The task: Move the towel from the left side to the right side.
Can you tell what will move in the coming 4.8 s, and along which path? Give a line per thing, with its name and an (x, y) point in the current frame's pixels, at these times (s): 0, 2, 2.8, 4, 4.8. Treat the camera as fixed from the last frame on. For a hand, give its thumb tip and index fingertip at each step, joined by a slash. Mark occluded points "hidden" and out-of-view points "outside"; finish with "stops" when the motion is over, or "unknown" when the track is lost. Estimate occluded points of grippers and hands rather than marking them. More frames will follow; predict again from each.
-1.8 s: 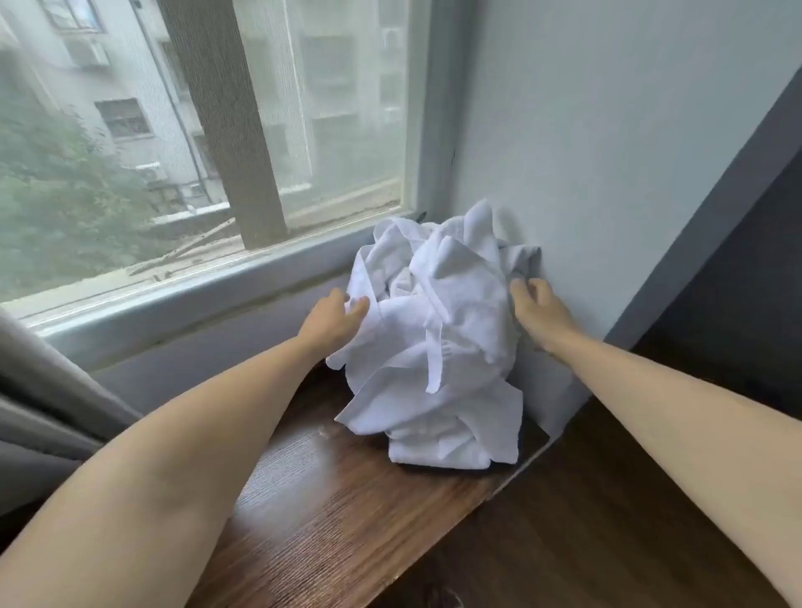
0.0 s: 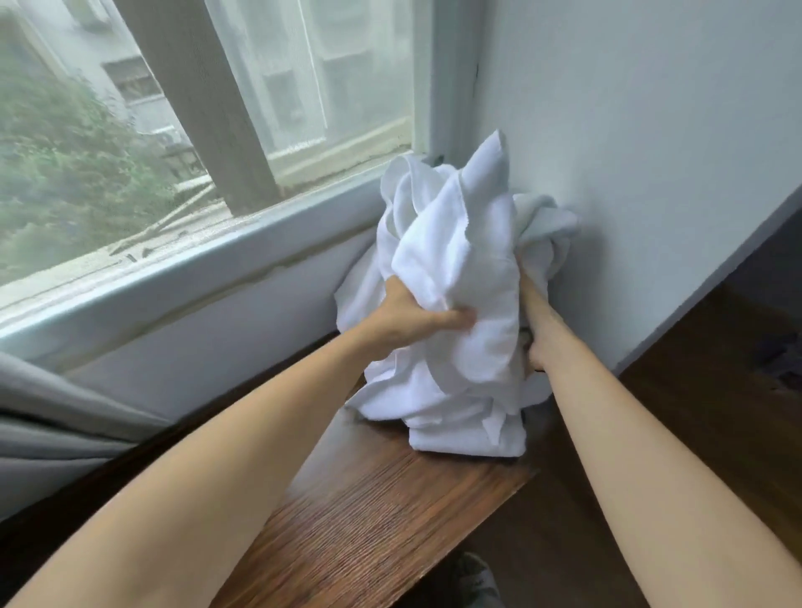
large bundle of white towels: (464, 257) (90, 533) outside stops
small bundle of white towels: (407, 391) (407, 391) (407, 391) (459, 352) (326, 307)
left hand: (473, 314)/(447, 268) outside outside (470, 311)/(431, 289) (320, 229)/(284, 214)
right hand: (512, 246)/(488, 301) outside outside/(3, 532) (478, 310)/(484, 313) (311, 234)/(284, 235)

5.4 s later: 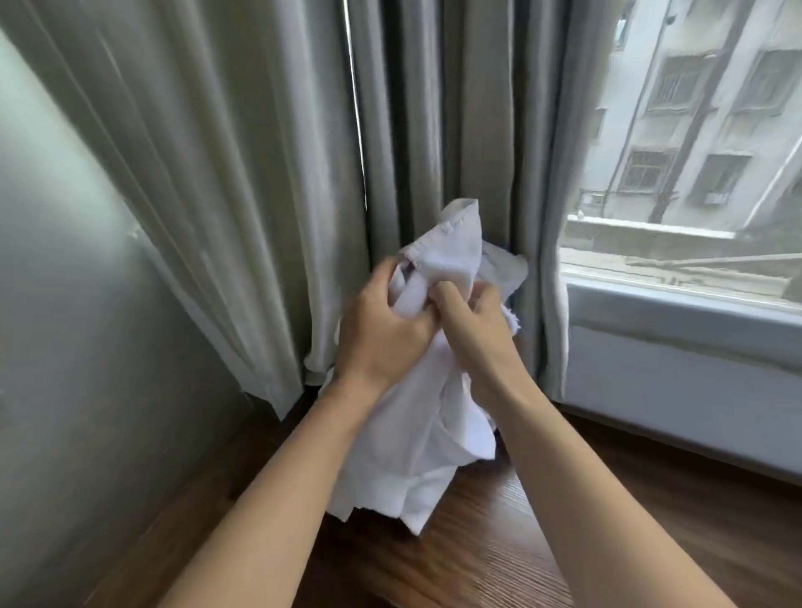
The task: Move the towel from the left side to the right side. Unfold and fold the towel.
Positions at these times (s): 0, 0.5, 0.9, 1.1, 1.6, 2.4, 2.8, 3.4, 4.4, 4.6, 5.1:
small bundle of white towels: (426, 376) (417, 402) (424, 395) (424, 395) (424, 395) (424, 395) (424, 395) (424, 395) (424, 395) (424, 395) hidden
left hand: (439, 291)/(424, 268) (415, 340)/(387, 319) (414, 330)/(408, 297) (453, 334)/(451, 307) outside outside outside outside (531, 392)/(520, 387) (424, 373)/(398, 330) (393, 340)/(362, 311)
right hand: (437, 296)/(445, 296) (404, 340)/(424, 337) (429, 327)/(448, 323) (489, 370)/(505, 380) outside outside outside outside (570, 384)/(582, 401) (462, 361)/(465, 360) (412, 277)/(420, 281)

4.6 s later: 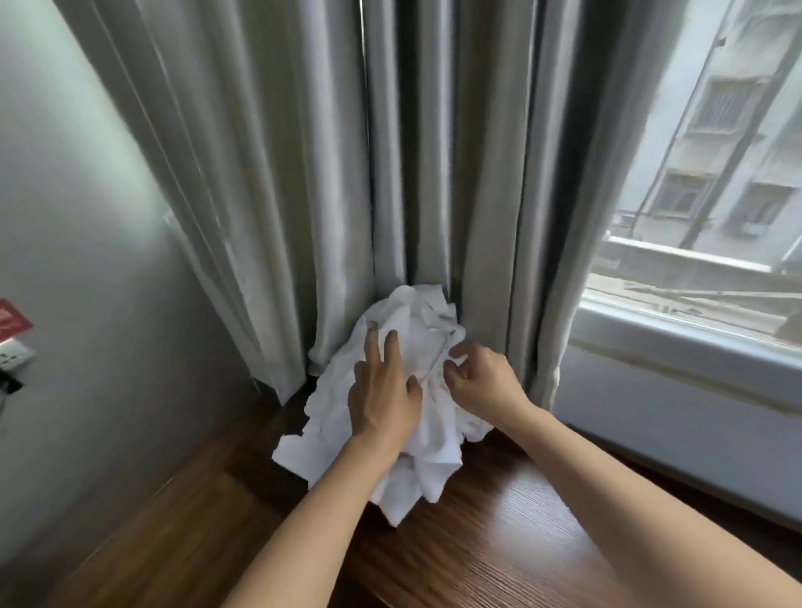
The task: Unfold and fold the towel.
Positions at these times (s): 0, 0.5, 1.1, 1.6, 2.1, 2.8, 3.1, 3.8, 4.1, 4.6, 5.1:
white hand towel: hidden (392, 349) (391, 269) (680, 191) outside outside outside outside outside outside outside
left hand: (412, 372)/(393, 330) (388, 339)/(363, 310) (423, 244)/(428, 189) (592, 126)/(601, 116) (774, 18)/(710, 62) (707, 70)/(696, 78) (739, 61)/(715, 77) outside (555, 545)/(552, 554) (563, 465)/(559, 469) (576, 476)/(574, 479)
right hand: (448, 365)/(452, 364) (410, 283)/(418, 287) (443, 37)/(438, 56) outside outside outside outside outside outside (753, 567)/(751, 575) (753, 575)/(753, 591)

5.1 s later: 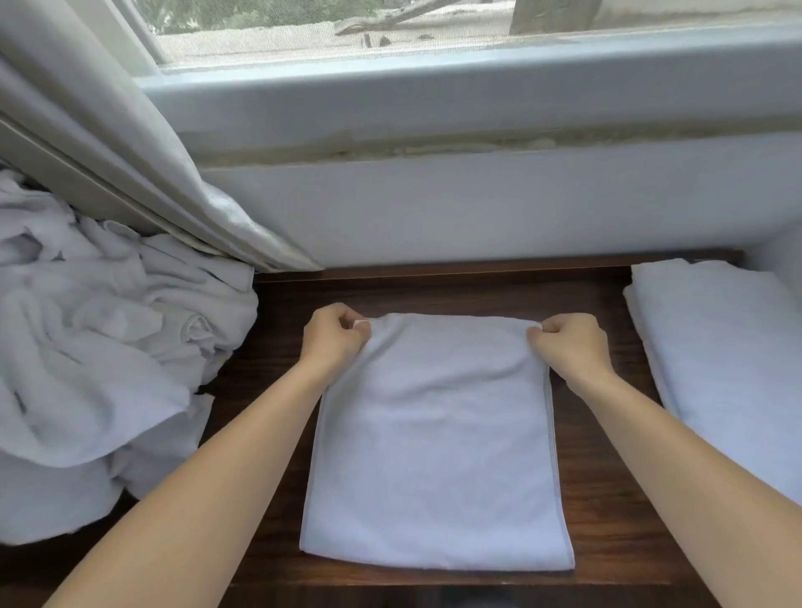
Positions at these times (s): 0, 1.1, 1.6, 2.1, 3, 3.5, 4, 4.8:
white hand towel: (439, 441) (400, 472) (385, 407) (372, 288) (401, 451) (408, 420) stops
left hand: (365, 321)/(363, 326) (225, 356)/(221, 352) (137, 301)/(133, 292) (82, 221)/(63, 212) (270, 413)/(273, 403) (297, 365)/(291, 349) (380, 420)/(365, 367) (324, 378)/(311, 379)
right hand: (532, 330)/(535, 343) (603, 347)/(600, 359) (684, 267)/(658, 273) (689, 185)/(684, 174) (536, 420)/(524, 409) (517, 372)/(516, 346) (436, 418)/(443, 367) (502, 387)/(497, 389)

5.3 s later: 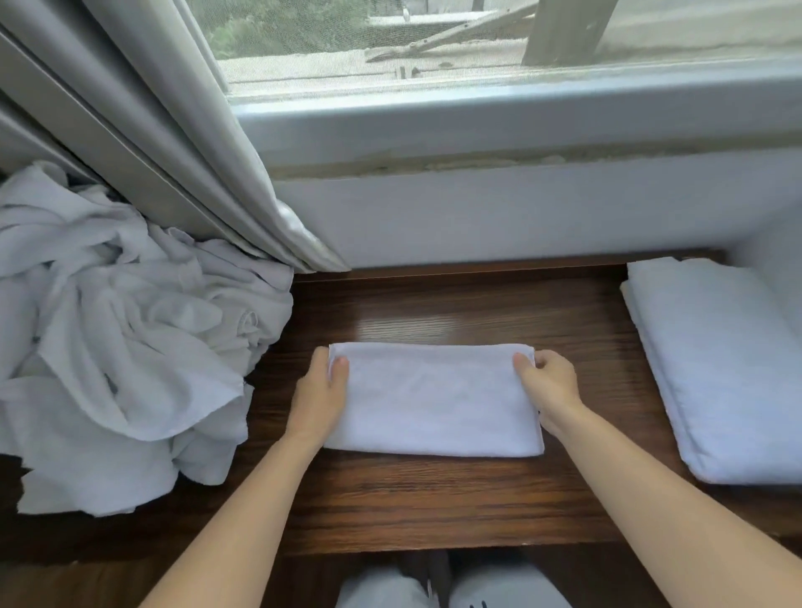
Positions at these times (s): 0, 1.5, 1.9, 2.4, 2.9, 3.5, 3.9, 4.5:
white hand towel: (432, 399) outside outside outside stops
white hand towel: hidden hidden hidden hidden hidden hidden (115, 353) outside
left hand: (340, 358)/(340, 370) (756, 253)/(728, 256) (759, 247)/(731, 239) (777, 332)/(758, 281) (690, 279)/(665, 236) (184, 305)/(174, 289) (71, 347)/(62, 359) outside
right hand: (519, 358)/(521, 369) outside outside (757, 391)/(789, 365) (683, 320)/(705, 295) (256, 301)/(265, 291) (48, 261)/(93, 269) outside

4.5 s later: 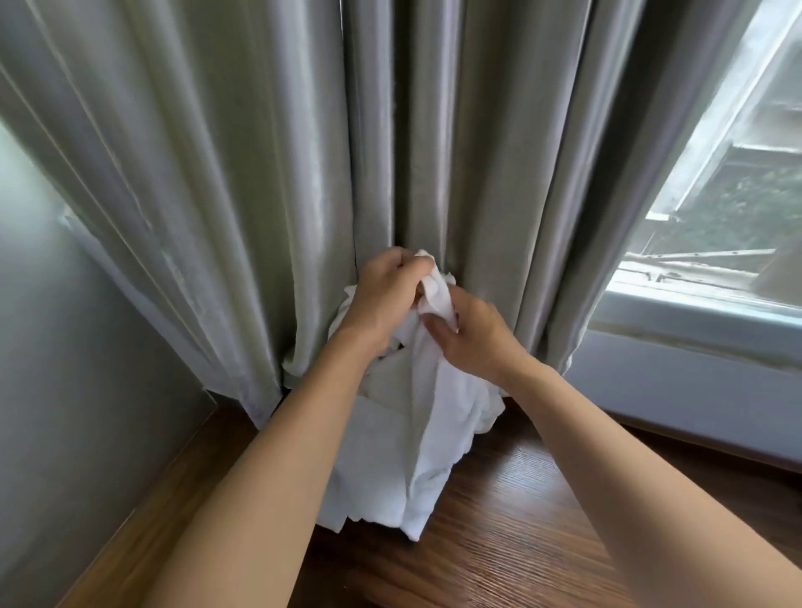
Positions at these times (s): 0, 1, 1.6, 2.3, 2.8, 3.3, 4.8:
white hand towel: (439, 370) (617, 288) outside outside outside outside outside
left hand: (425, 258)/(428, 274) (468, 249)/(474, 259) outside outside/(795, 322) outside (792, 242)/(793, 260) (613, 553)/(598, 571)
right hand: (428, 317)/(426, 298) (754, 156)/(727, 158) outside outside outside outside outside

